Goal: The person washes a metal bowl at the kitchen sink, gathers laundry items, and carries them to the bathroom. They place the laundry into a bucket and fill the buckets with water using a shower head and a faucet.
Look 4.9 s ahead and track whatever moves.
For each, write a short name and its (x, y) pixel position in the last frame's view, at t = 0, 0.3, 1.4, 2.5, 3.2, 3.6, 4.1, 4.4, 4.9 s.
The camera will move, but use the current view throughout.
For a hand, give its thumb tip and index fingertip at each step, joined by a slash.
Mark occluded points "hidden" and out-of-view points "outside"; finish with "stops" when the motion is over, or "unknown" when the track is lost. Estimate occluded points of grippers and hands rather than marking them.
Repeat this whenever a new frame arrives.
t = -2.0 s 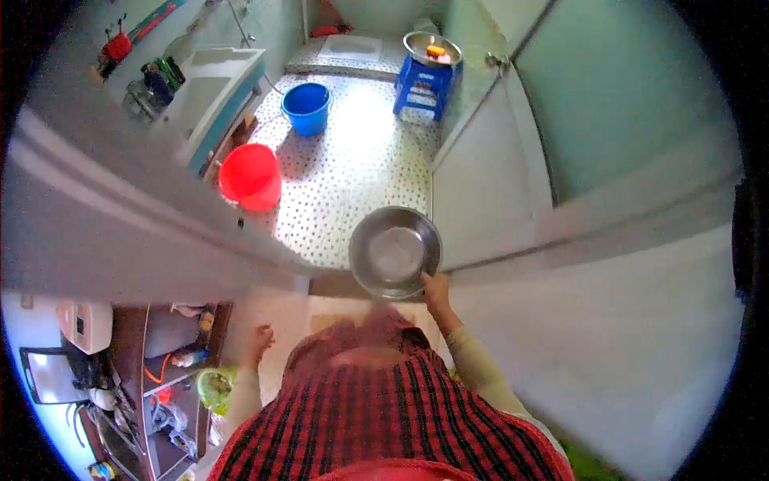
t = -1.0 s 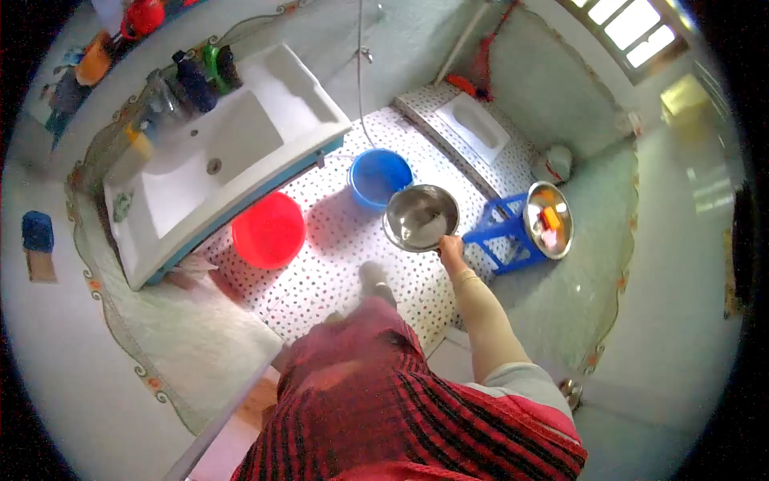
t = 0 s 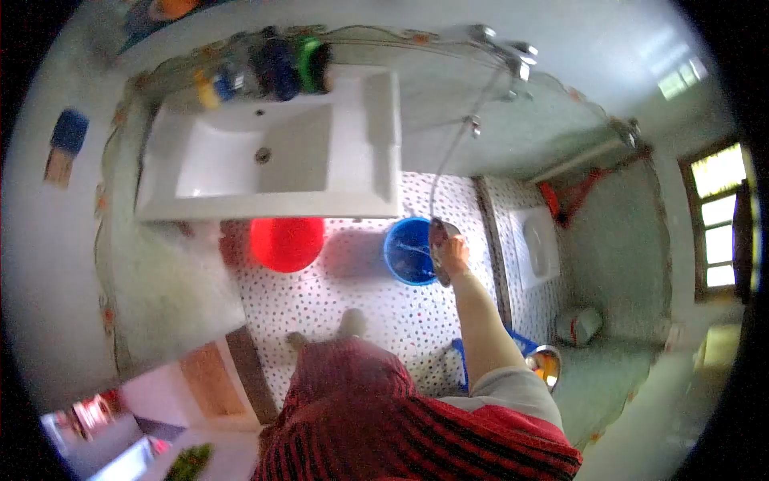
stainless steel bowl: (445, 250) (461, 245) (173, 415) (58, 331) (37, 268) (33, 221) (44, 192) stops
left hand: (274, 416)/(276, 419) (281, 439)/(284, 442) (207, 428)/(212, 429) (97, 395)/(101, 398) (37, 284)/(39, 284) (29, 234)/(30, 235) (41, 198)/(41, 199) (44, 196)/(44, 198) (44, 192)/(45, 193)
right hand: (437, 240)/(452, 237) (461, 248)/(467, 244) (161, 410)/(164, 409) (60, 331)/(61, 331) (36, 263)/(39, 263) (42, 198)/(44, 202) (56, 177)/(56, 177) (57, 174)/(57, 174) (50, 185)/(51, 180)

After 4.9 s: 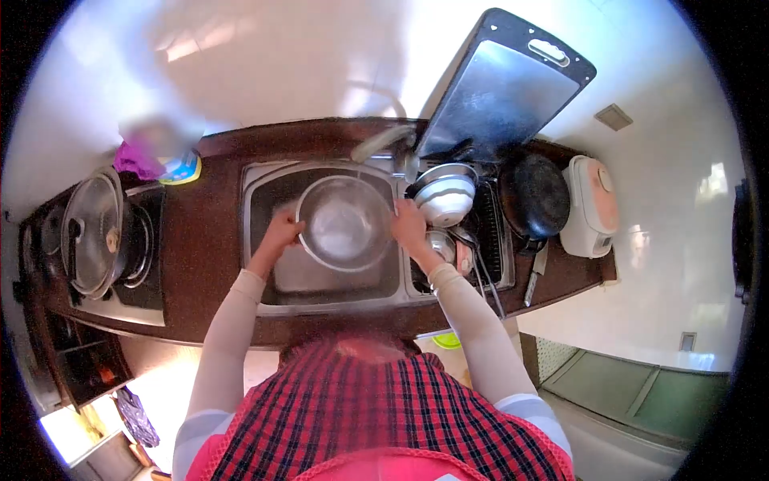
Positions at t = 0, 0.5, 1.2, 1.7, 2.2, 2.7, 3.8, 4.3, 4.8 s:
stainless steel bowl: (345, 224) (329, 224) (341, 227) (323, 216) (331, 213) (343, 228) (348, 204) (277, 203) (301, 237)
left hand: (303, 224)/(300, 225) (297, 201)/(297, 197) (334, 189)/(332, 186) (289, 223)/(291, 233) (301, 228)/(298, 228) (311, 231)/(306, 238) (325, 197)/(346, 185) (253, 210)/(272, 190) (274, 258)/(286, 237)
right hand: (391, 211)/(395, 198) (348, 192)/(352, 187) (354, 188)/(354, 187) (356, 217)/(365, 217) (371, 219)/(370, 213) (376, 232)/(377, 232) (396, 263)/(393, 254) (399, 205)/(401, 188) (366, 241)/(370, 241)

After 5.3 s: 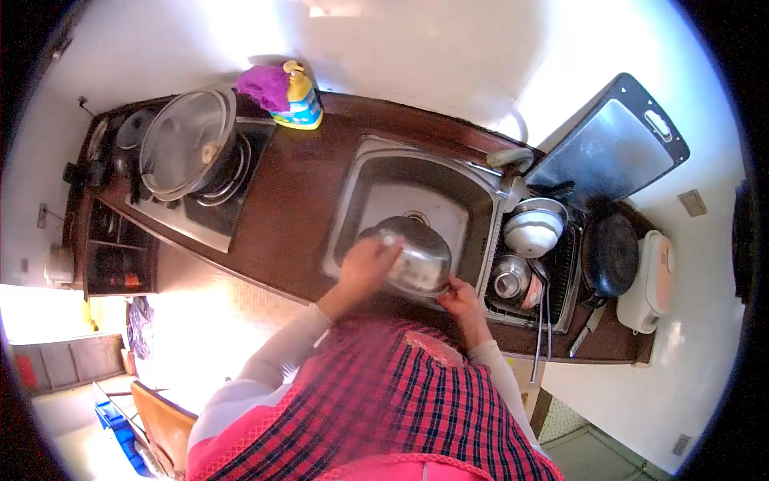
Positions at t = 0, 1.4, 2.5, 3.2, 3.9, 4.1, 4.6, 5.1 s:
stainless steel bowl: (408, 256) hidden (330, 170) (330, 170) hidden hidden hidden hidden
left hand: (386, 260)/(398, 238) (335, 211)/(334, 201) (416, 256)/(414, 260) (414, 302)/(434, 295) (443, 452)/(444, 454) (423, 465)/(428, 468) (436, 461)/(441, 457) outside
right hand: (447, 275)/(441, 272) (454, 312)/(448, 310) (454, 306)/(456, 300) (400, 404)/(423, 401) (340, 475)/(342, 475) outside outside outside

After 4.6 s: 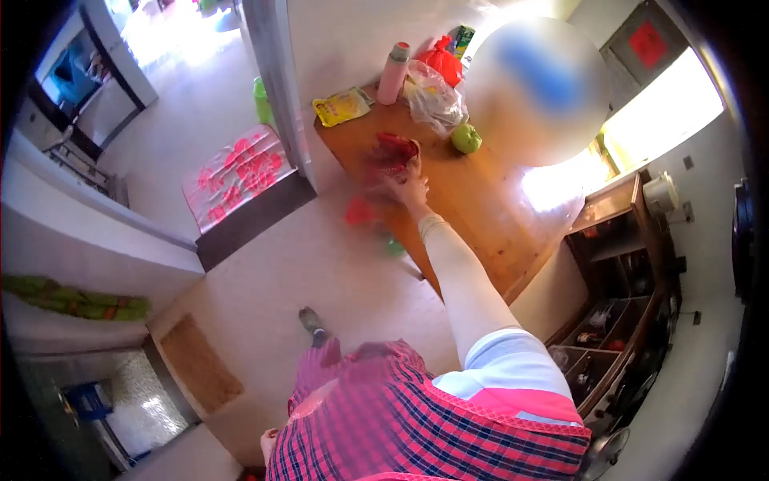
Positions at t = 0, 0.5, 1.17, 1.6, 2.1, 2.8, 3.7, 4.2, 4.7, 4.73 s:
red and beige patterned towel: (395, 158) (338, 253) (395, 220) (472, 231) (493, 262) hidden hidden hidden (481, 262) (481, 262)
left hand: (282, 433)/(277, 431) (247, 309)/(246, 286) (401, 239)/(402, 222) (403, 232)/(413, 223) (301, 317)/(301, 318) (321, 304)/(320, 301) (273, 377)/(274, 373) (269, 390)/(270, 387) (270, 403)/(271, 399) (271, 403)/(272, 400)
right hand: (390, 181)/(410, 161) (347, 265)/(346, 252) (402, 261)/(424, 212) (484, 249)/(495, 217) (465, 268)/(482, 239) (476, 266)/(481, 257) (393, 311)/(387, 300) (380, 327)/(379, 317) (368, 337)/(367, 328) (368, 339)/(367, 329)

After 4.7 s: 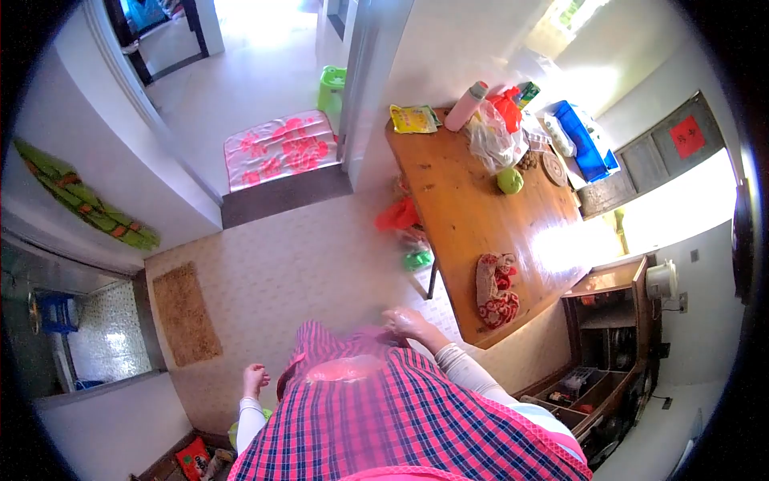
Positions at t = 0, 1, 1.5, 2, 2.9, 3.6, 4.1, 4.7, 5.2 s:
left hand: (262, 368)/(263, 365) (277, 375)/(278, 374) (288, 372)/(288, 370) (287, 381)/(287, 378) (293, 379)/(293, 377) (319, 390)/(319, 384) (337, 404)/(336, 401) (337, 361)/(340, 357) (329, 356)/(332, 352)
right hand: (387, 326)/(387, 318) (408, 346)/(410, 341) (414, 342)/(416, 339) (411, 340)/(413, 337) (401, 337)/(402, 336) (403, 349)/(401, 348) (414, 338)/(410, 338) (426, 324)/(425, 326) (414, 303)/(408, 299)

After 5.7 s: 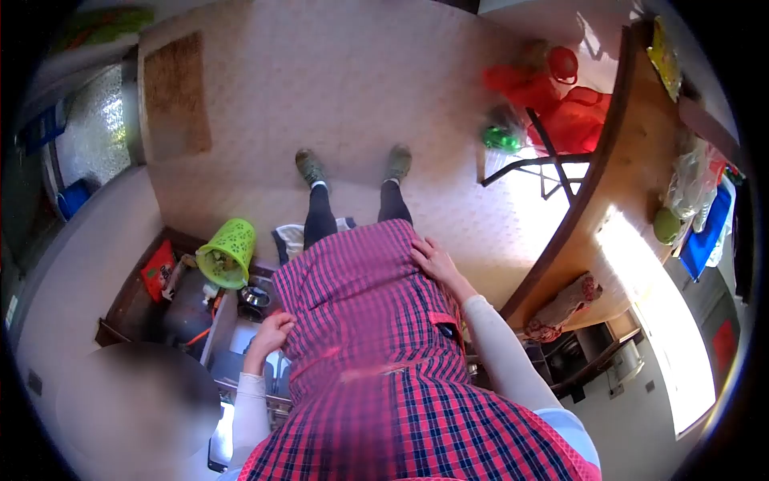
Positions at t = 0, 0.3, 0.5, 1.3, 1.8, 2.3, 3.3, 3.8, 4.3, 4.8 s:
red and beige patterned towel: (564, 308) (564, 308) (564, 308) (569, 303) (363, 200) (311, 190) (321, 175) (294, 168) (312, 153) (326, 178)
left hand: (292, 325)/(294, 322) (252, 325)/(255, 325) (238, 321)/(241, 322) (263, 302)/(269, 288) (341, 192)/(356, 176) (326, 207)/(323, 188) (314, 182)/(313, 169) (296, 166)/(300, 166) (303, 162)/(299, 159) (313, 172)/(318, 164)
right hand: (412, 256)/(413, 243) (352, 260)/(355, 245) (342, 265)/(344, 252) (556, 312)/(580, 307) (385, 269)/(404, 232) (372, 264)/(376, 243) (377, 249)/(379, 230) (377, 245)/(378, 227) (374, 240)/(377, 222) (369, 236)/(372, 219)

